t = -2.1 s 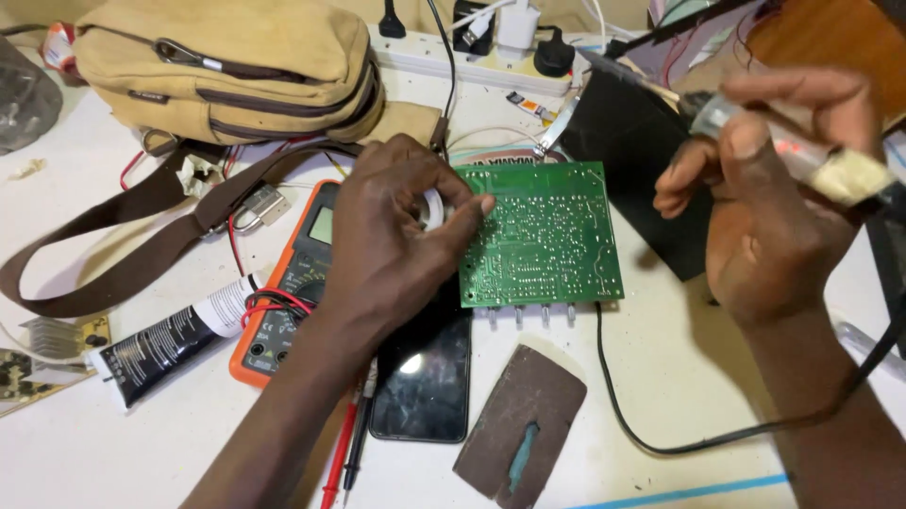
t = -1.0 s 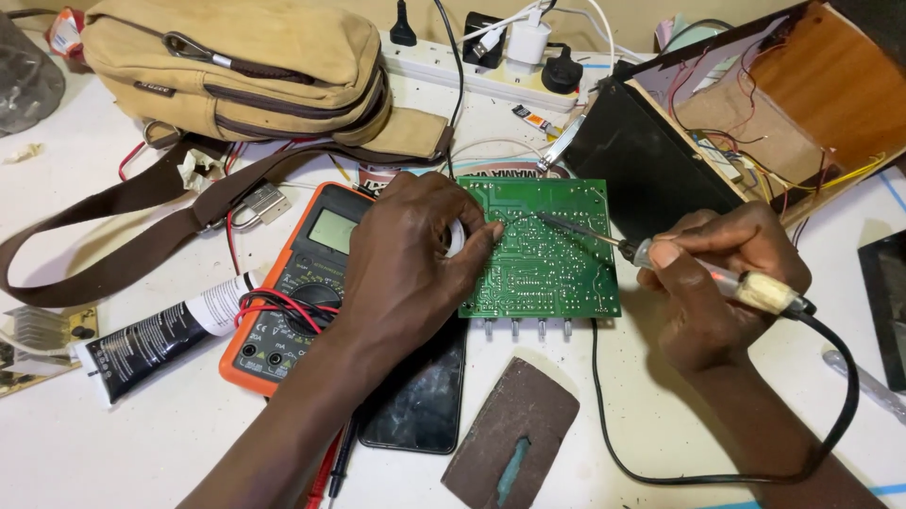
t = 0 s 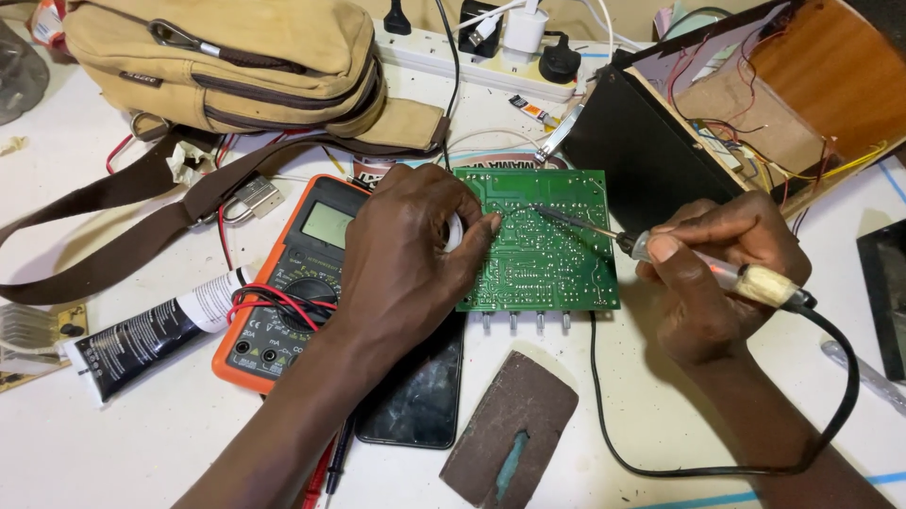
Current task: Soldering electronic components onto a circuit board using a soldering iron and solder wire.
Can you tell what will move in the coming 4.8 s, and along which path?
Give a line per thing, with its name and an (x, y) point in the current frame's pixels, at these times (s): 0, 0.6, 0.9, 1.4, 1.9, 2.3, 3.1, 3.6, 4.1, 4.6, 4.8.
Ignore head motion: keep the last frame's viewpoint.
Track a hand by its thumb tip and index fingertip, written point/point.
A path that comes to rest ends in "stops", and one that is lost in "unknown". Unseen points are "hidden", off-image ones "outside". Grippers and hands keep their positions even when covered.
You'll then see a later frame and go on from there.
soldering iron: (679, 259) (664, 274) (662, 275) (662, 276) (681, 272) (672, 272) (669, 273) (679, 270) stops
white spool of solder wire: (452, 230) (452, 230) (452, 231) (451, 231) (477, 252) (477, 251) (477, 251) (482, 253) stops
left hand: (494, 221)/(471, 238) (495, 219)/(474, 237) (494, 220)/(471, 238) (494, 222)/(472, 238) (507, 224)/(486, 244) (503, 223)/(485, 241) (506, 223)/(486, 240) (514, 220)/(491, 244) (512, 222)/(492, 245) (516, 219)/(493, 243) (516, 219)/(495, 238)
right hand: (661, 234)/(686, 246) (645, 259)/(662, 254) (646, 260)/(662, 256) (645, 264)/(664, 257) (668, 251)/(685, 249) (660, 254)/(672, 247) (657, 254)/(673, 249) (667, 251)/(685, 247) stops

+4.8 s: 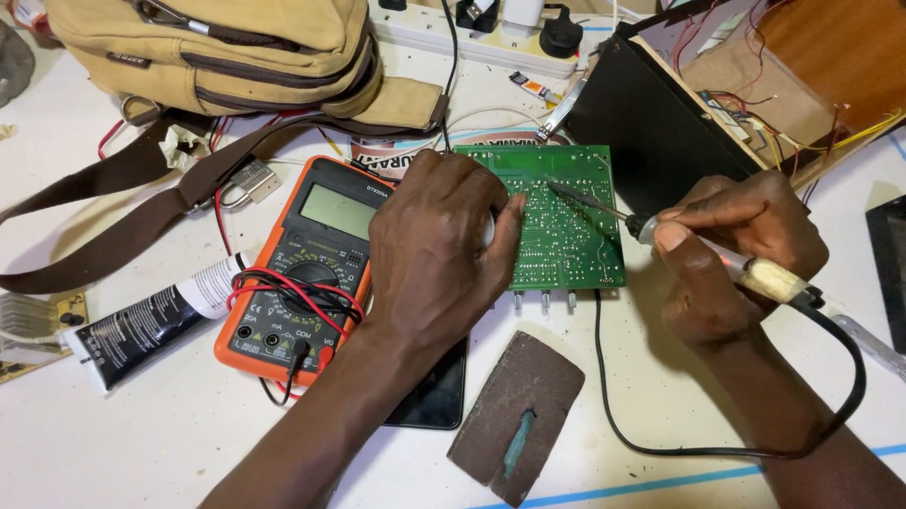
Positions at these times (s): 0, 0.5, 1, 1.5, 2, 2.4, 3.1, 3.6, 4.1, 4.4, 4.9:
soldering iron: (685, 245) (703, 243) (696, 246) (696, 246) (714, 236) (678, 178) (668, 176) (671, 161) (724, 167) (721, 194) (734, 240)
white spool of solder wire: (488, 228) (504, 236) (505, 235) (505, 235) (504, 235) (507, 234) (536, 260) (518, 256) (507, 240) (480, 226) (490, 221)
left hand: (519, 195)/(497, 215) (529, 202)/(510, 220) (533, 199)/(514, 220) (532, 199)/(513, 220) (534, 201)/(515, 227) (580, 216)/(560, 231) (600, 235)/(575, 263) (593, 235)/(573, 261) (587, 229)/(553, 250) (537, 212)/(506, 235) (545, 213)/(522, 230)
right hand: (673, 225)/(690, 222) (689, 219)/(708, 218) (686, 222)/(704, 219) (687, 221)/(703, 220) (703, 206)/(720, 204) (621, 210)/(640, 146) (630, 185)/(653, 143) (628, 214)/(657, 129) (669, 187)/(695, 139) (704, 172)/(692, 166) (719, 212)/(724, 224)

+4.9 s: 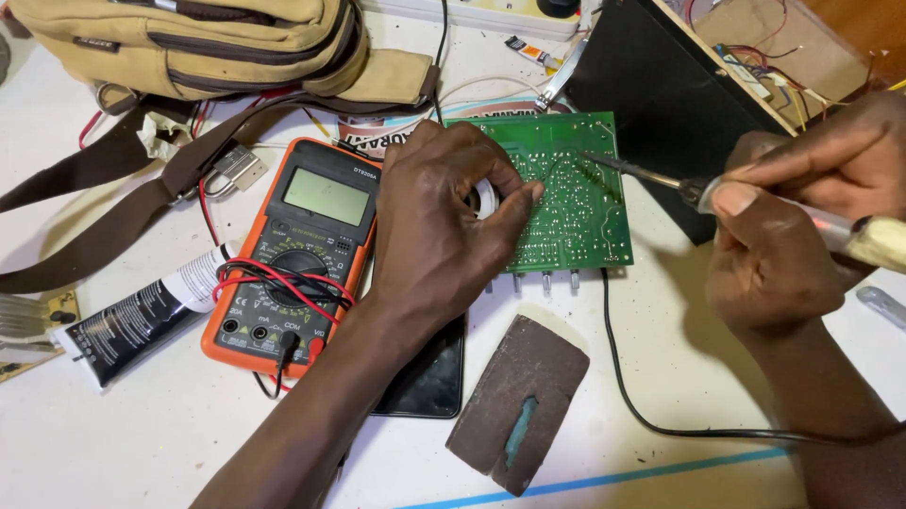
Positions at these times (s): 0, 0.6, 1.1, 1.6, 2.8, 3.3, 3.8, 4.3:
soldering iron: (750, 209) (733, 205) stops
white spool of solder wire: (480, 199) (484, 193) (486, 194) (485, 194) (495, 196) stops
left hand: (539, 188)/(515, 207) (543, 185)/(520, 198) (540, 186)/(521, 201) (541, 185)/(515, 204) (552, 186)/(526, 203) stops
right hand: (733, 179)/(740, 192) (695, 165)/(724, 182) (691, 171)/(733, 178) (690, 172)/(736, 176) (698, 167)/(741, 181) (697, 166)/(740, 173) stops

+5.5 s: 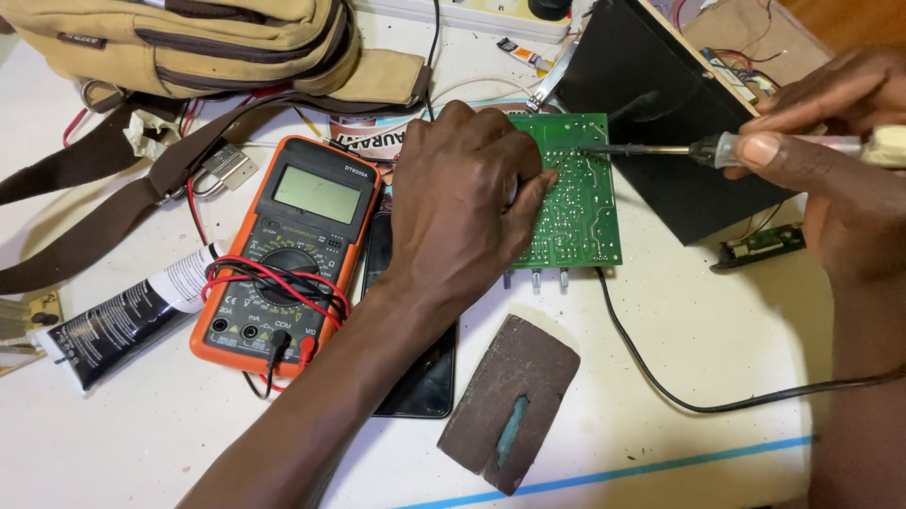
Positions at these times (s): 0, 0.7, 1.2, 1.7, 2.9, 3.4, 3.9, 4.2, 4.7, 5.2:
left hand: (556, 178)/(528, 185) (562, 174)/(537, 184) (560, 177)/(531, 192) (562, 178)/(535, 188) (568, 175)/(543, 184) (566, 176)/(541, 187) (572, 171)/(542, 185) stops

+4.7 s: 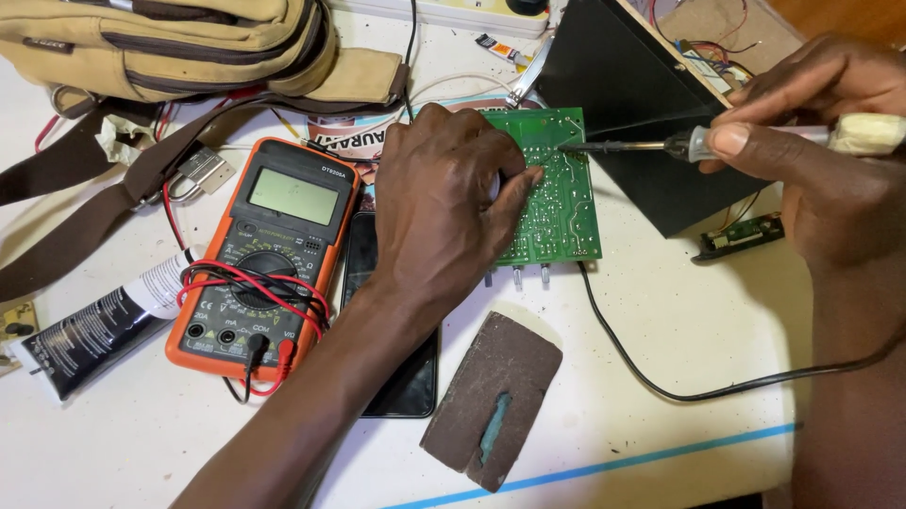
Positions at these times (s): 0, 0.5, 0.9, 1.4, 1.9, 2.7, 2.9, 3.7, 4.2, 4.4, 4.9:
soldering iron: (733, 141) (733, 143) (747, 136) (740, 140) (740, 141) (740, 140) (740, 140) (742, 139) (810, 57) (672, 92) (642, 104)
white spool of solder wire: (493, 185) (492, 185) (503, 190) (508, 194) (509, 194) (511, 194) (511, 195) (509, 196) (380, 167) (371, 169) (382, 174)
left hand: (546, 168)/(520, 179) (546, 169)/(519, 184) (543, 182)/(535, 185) (539, 182)/(525, 194) (544, 176)/(530, 188) (537, 177)/(529, 188) (538, 176)/(528, 189) (546, 170)/(527, 188) (455, 120)/(429, 166) (443, 149)/(413, 131) (434, 163)/(424, 116)
right hand: (726, 121)/(741, 112) (724, 124)/(743, 117) (744, 114)/(760, 101) (736, 119)/(754, 112) (734, 120)/(749, 113) (732, 120)/(755, 112) (734, 119)/(753, 108) (735, 124)/(760, 111) (830, 50)/(839, 6) (633, 115)/(634, 78) (559, 183)/(605, 87)

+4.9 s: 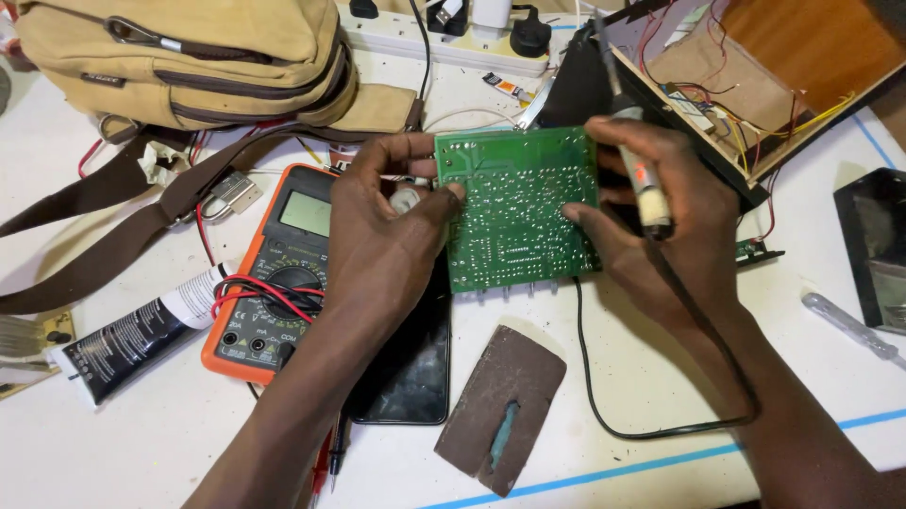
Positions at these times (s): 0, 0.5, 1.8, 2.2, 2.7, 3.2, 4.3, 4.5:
soldering iron: (633, 144) (704, 132) (662, 154) (636, 187) (679, 159) (700, 170) (663, 224) (663, 224)
white spool of solder wire: (405, 199) (396, 197) (380, 189) (454, 229) (408, 210) (429, 233) stops
green circuit board: (520, 209) (547, 188) (508, 235) stops
left hand: (452, 191)/(443, 149) (463, 174)/(455, 158) (436, 183)/(432, 182) (511, 230)/(520, 233) (483, 212)/(462, 231) (463, 245)/(455, 250) stops
right hand: (562, 209)/(601, 129) (622, 166)/(686, 105) (636, 166)/(637, 133) (574, 217)/(591, 174) (653, 175)/(651, 130) (729, 182)/(717, 142) (665, 220)/(665, 205) (658, 223)/(661, 208)

